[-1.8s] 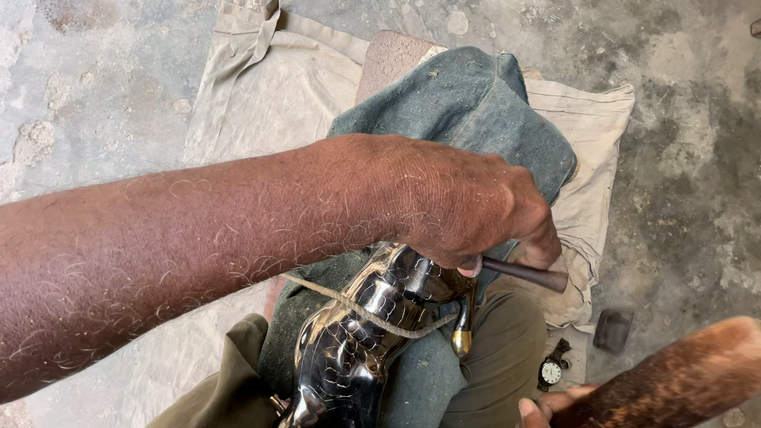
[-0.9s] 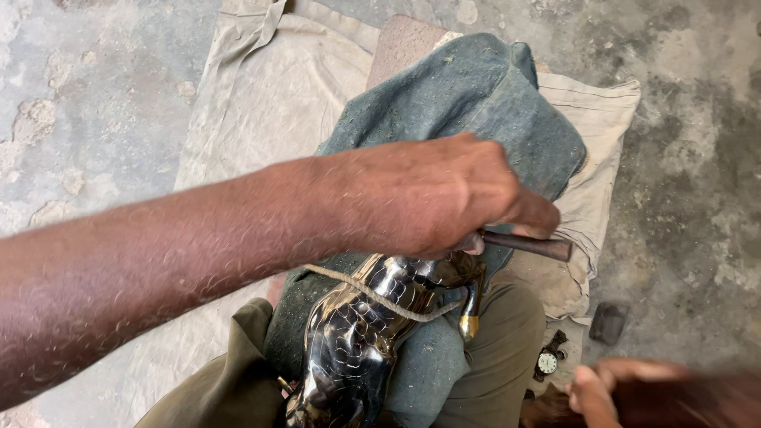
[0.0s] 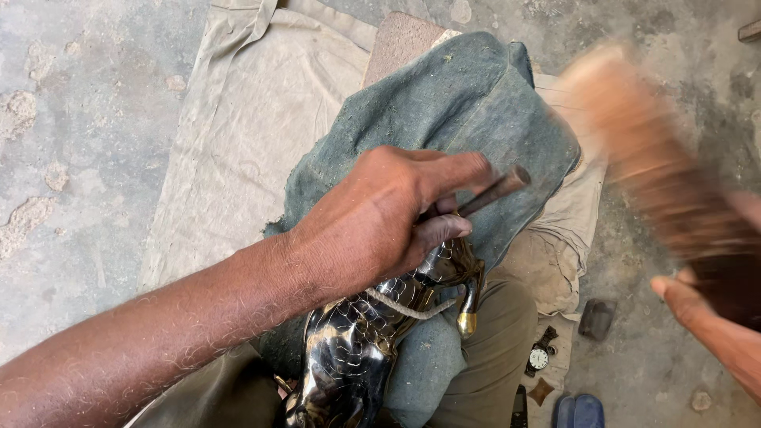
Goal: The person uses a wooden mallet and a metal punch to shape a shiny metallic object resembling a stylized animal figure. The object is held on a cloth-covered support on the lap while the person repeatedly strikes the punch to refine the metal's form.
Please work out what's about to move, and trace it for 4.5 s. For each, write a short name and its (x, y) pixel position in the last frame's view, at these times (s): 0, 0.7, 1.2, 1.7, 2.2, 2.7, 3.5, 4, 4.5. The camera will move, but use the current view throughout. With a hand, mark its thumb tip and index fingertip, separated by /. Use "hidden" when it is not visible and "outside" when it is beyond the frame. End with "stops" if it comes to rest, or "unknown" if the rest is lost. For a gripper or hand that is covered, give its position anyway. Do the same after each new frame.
wooden mallet stick: (672, 196) outside (594, 296) (494, 339) (631, 342) (599, 266) (598, 270) (590, 229) (579, 195)
metal punch: (479, 201) (444, 195) (302, 126) (418, 162) (477, 183) (493, 196) (488, 201) (481, 190) (471, 196)
left hand: (476, 230)/(485, 196) (447, 229)/(420, 208) (327, 160)/(317, 143) (417, 201)/(416, 195) (458, 209)/(482, 175) (476, 217)/(520, 158) (457, 217)/(503, 170) (451, 214)/(485, 176) (453, 223)/(488, 177)
right hand: (657, 286)/(687, 274) (668, 256)/(680, 171) (565, 321)/(579, 293) (466, 352)/(488, 325) (559, 347)/(593, 302) (561, 323)/(589, 286) (578, 315)/(601, 303) (570, 283)/(588, 259) (583, 268)/(597, 229)

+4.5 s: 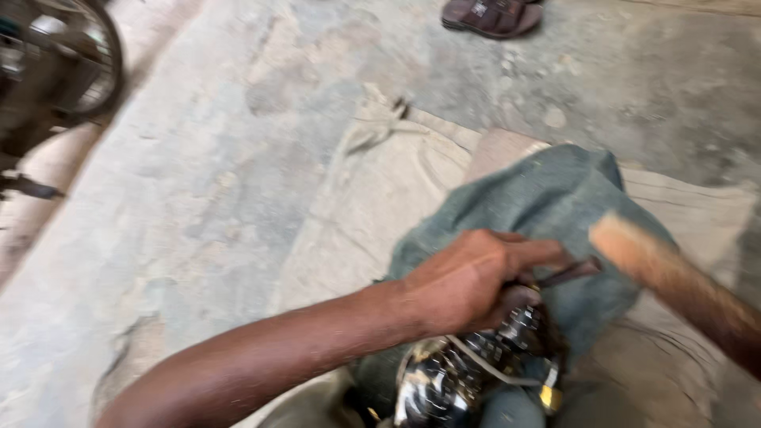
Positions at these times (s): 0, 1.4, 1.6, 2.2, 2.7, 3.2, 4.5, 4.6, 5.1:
wooden mallet stick: (696, 297) hidden outside outside (745, 291) (719, 377) outside outside outside
metal punch: (556, 277) (595, 266) (582, 278) (565, 277) (571, 284) (590, 304) (644, 361) (629, 367) (600, 363)
left hand: (538, 300)/(573, 262) (580, 297)/(593, 280) (556, 309)/(564, 291) (558, 307)/(562, 272) (549, 310)/(578, 271) (556, 322)/(604, 290) (608, 360)/(671, 365) (599, 371)/(671, 365) (571, 368)/(611, 362)
right hand: (709, 385)/(724, 340) (701, 370)/(735, 338) outside (748, 371)/outside (747, 389)/(742, 323) outside/(719, 390) outside outside outside

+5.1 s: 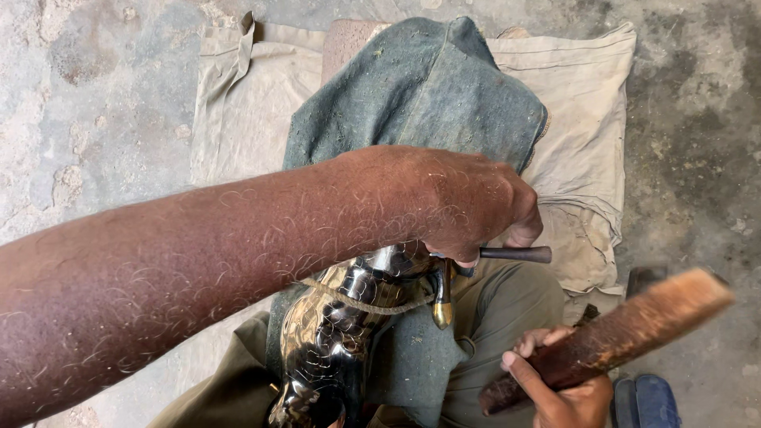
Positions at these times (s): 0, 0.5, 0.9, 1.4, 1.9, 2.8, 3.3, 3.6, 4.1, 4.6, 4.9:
wooden mallet stick: (606, 341) (613, 329) (638, 309) (634, 345) (604, 336) (698, 323) (705, 317) (718, 332) (661, 278) (698, 102) (616, 98)
metal punch: (499, 253) (501, 259) (499, 253) (512, 218) (485, 234) (492, 225) (498, 212) (485, 195) (401, 183) (400, 187) (395, 197)
left hand: (473, 267)/(510, 248) (464, 268)/(500, 256) (468, 272)/(530, 244) (482, 246)/(528, 228) (458, 245)/(511, 240) (454, 236)/(501, 228) (460, 229)/(515, 201) (458, 215)/(508, 182) (401, 220)/(395, 186) (405, 226)/(392, 187) (401, 231)/(388, 188)
right hand: (515, 359)/(549, 337) (531, 346)/(564, 314) (558, 331)/(591, 298) (537, 366)/(540, 345) (512, 353)/(536, 325) (552, 342)/(568, 355) (583, 321)/(609, 340) (613, 316)/(629, 300) (606, 321)/(632, 277) (679, 206)/(706, 174) (637, 202)/(629, 108)

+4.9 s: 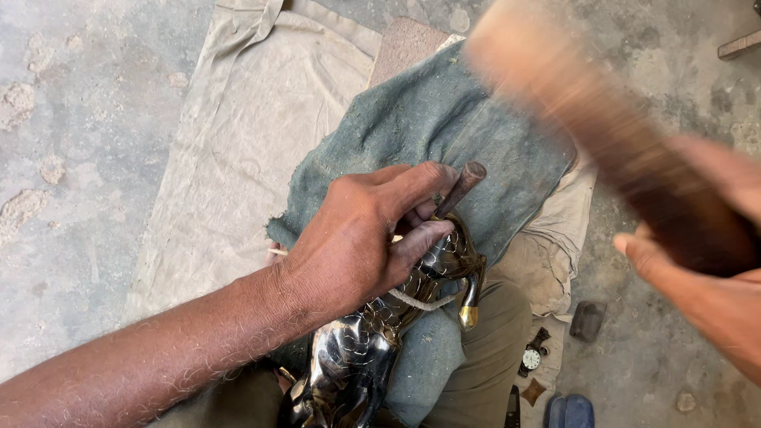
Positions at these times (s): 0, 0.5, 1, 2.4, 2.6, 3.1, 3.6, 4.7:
wooden mallet stick: (630, 155) (639, 135) (612, 181) hidden hidden hidden hidden hidden
metal punch: (453, 199) (425, 208) (389, 184) (246, 376) (271, 350) (303, 283) (356, 295) (340, 255)
shiny metal bull figurine: (378, 315) (378, 315) (378, 315) (393, 260) (390, 246) (400, 283) (401, 302) (360, 306)
thin rope loop: (410, 301) (410, 301) (410, 301) (371, 375) (362, 362) (390, 375) stops
blue-green cloth: (434, 137) (434, 137) (434, 137) (434, 137) (434, 137) (434, 137) (434, 137) (440, 158)
left hand: (450, 232)/(450, 189) (435, 240)/(411, 219) (422, 205)/(397, 191) (295, 406)/(315, 388) (321, 406)/(350, 359) (345, 335)/(338, 249) (374, 374)/(351, 287) (379, 318)/(351, 237)
right hand: (630, 244)/(638, 165) (642, 228)/(652, 213) (685, 259)/(673, 201) (477, 232)/(481, 212) (473, 221)/(468, 213) (461, 260)/(472, 226) (452, 236)/(460, 215) (410, 268)/(419, 245)

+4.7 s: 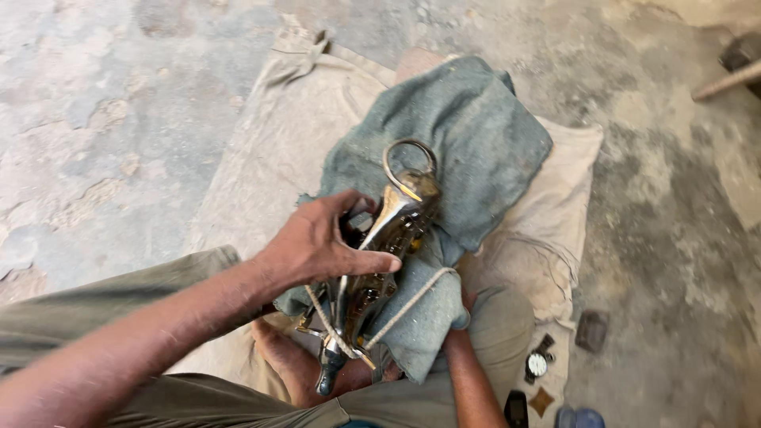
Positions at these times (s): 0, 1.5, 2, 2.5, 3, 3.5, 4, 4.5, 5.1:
wooden mallet stick: hidden (750, 242) (699, 179) (621, 258) (668, 300) (654, 310) (609, 98) (540, 134) (550, 164)
metal punch: (360, 221) (413, 173) (435, 184) (461, 198) (475, 222) (435, 163) (411, 159) (392, 167) (401, 185)
blue-green cloth: (446, 166) (416, 136) stops
left hand: (391, 270)/(369, 214) (419, 207)/(408, 173) (429, 212)/(445, 168) (430, 215)/(475, 180) (436, 207)/(492, 198) (428, 188)/(444, 151) (416, 197)/(411, 141) (409, 204)/(385, 172) (407, 212)/(396, 182)
right hand: (419, 264)/(428, 246) (665, 274)/(697, 260) (653, 296)/(666, 279) (605, 304)/(620, 280) (573, 348)/(587, 337) (566, 339)/(577, 336) (597, 204)/(600, 174) (575, 170)/(559, 134) (581, 200)/(558, 156)

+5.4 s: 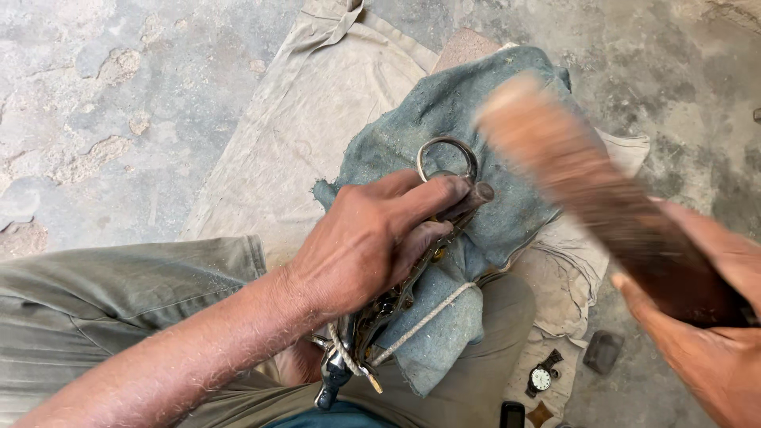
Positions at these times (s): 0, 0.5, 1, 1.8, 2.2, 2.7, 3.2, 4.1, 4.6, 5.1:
wooden mallet stick: (618, 220) (663, 292) (618, 319) (740, 116) (616, 153) (604, 203) (658, 232) (680, 295) (651, 335) (678, 244)
metal punch: (464, 206) (493, 223) (508, 245) (459, 168) (451, 180) (431, 206) (472, 205) (486, 221) (498, 242) (449, 168)
left hand: (444, 229)/(459, 191) (463, 218)/(512, 203) (470, 224)/(509, 222) (456, 212)/(462, 155) (447, 220)/(450, 172) (436, 227)/(424, 202) (444, 234)/(467, 189) (449, 214)/(506, 197) (462, 228)/(496, 231) (443, 218)/(451, 164)
right hand: (630, 287)/(641, 245) (583, 332)/(625, 292) (555, 358)/(583, 335) (671, 225)/(697, 219) (645, 234)/(635, 190) (657, 211)/(644, 187) (641, 301)/(668, 272) (603, 347)/(627, 317) (556, 365)/(577, 347) (631, 325)/(652, 316)

